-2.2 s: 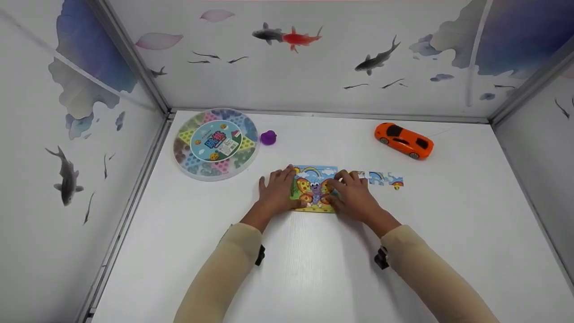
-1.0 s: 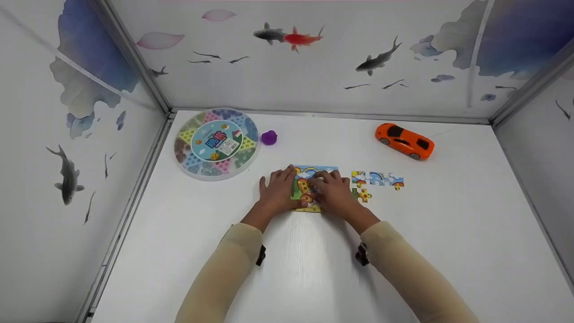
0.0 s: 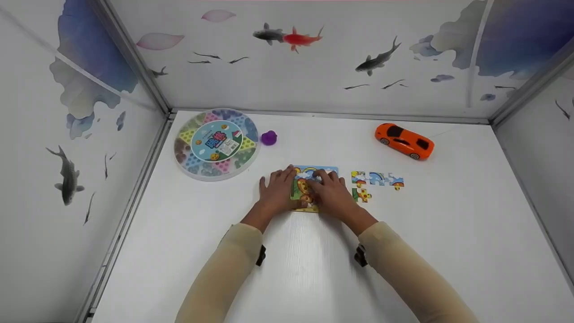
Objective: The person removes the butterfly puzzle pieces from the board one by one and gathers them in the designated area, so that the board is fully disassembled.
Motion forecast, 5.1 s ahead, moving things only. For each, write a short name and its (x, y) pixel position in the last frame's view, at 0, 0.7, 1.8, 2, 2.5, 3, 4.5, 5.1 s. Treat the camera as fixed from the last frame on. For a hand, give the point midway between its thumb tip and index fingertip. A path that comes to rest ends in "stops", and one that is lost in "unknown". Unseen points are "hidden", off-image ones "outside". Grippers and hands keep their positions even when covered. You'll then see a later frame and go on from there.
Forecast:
puzzle piece with purple butterfly face: (312, 189) (312, 189) (318, 192) (341, 194) (365, 193) (380, 195) stops
right hand: (312, 190) (312, 192) (330, 197) (336, 197) (360, 199) (376, 203) stops

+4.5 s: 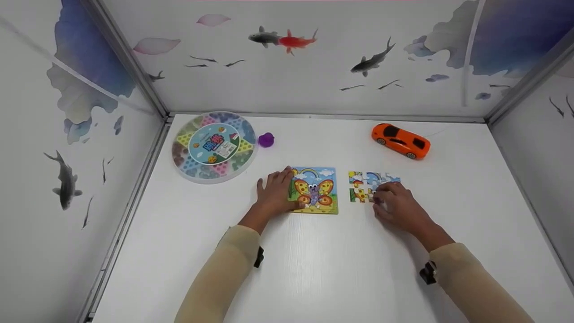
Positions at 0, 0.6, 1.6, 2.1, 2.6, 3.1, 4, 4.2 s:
right hand: (375, 204) (375, 205) (352, 198) (332, 195) (325, 191) stops

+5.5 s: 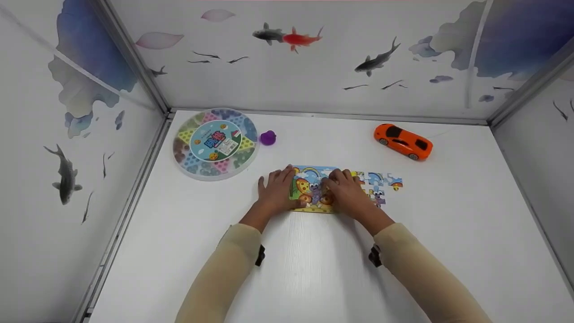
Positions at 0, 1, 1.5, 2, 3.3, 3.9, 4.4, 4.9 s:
puzzle piece with yellow upper wing: (326, 189) (353, 192) (376, 192) (393, 196) (396, 199) stops
right hand: (329, 190) (355, 193) (376, 194) (392, 199) (397, 202) (362, 198) (325, 203) (305, 204)

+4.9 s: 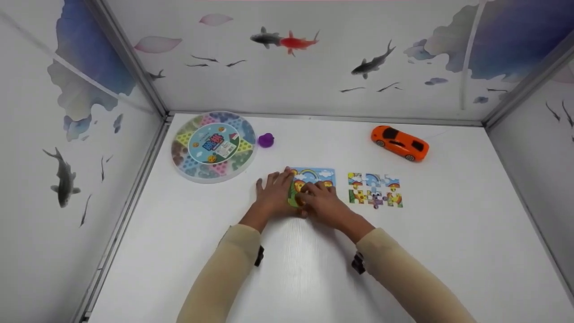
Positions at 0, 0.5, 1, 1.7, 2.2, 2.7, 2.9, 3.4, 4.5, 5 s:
green corner puzzle piece: (295, 203) (294, 202) (294, 202) (293, 203) (292, 203) (293, 203) (294, 202) (304, 202) (354, 215) (356, 215)
right hand: (303, 205) (296, 204) (296, 203) (296, 202) (294, 200) (294, 205) (295, 205) (310, 202) (358, 222) (360, 222)

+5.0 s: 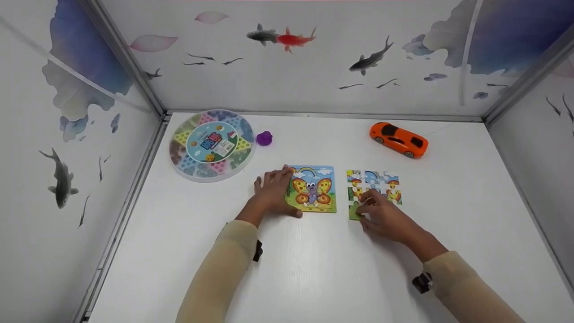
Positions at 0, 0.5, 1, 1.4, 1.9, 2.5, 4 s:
right hand: (359, 219) (358, 220) (336, 205) (314, 202) (309, 200) stops

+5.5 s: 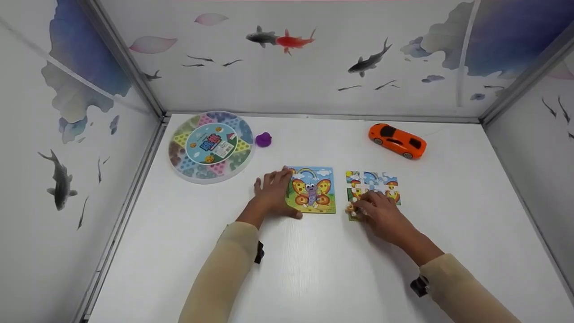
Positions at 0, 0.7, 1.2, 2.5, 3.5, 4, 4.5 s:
puzzle piece with butterfly tail: (354, 209) (370, 213) (371, 214) hidden (380, 211) stops
right hand: (358, 212) (373, 217) (373, 218) (358, 206) (320, 200) stops

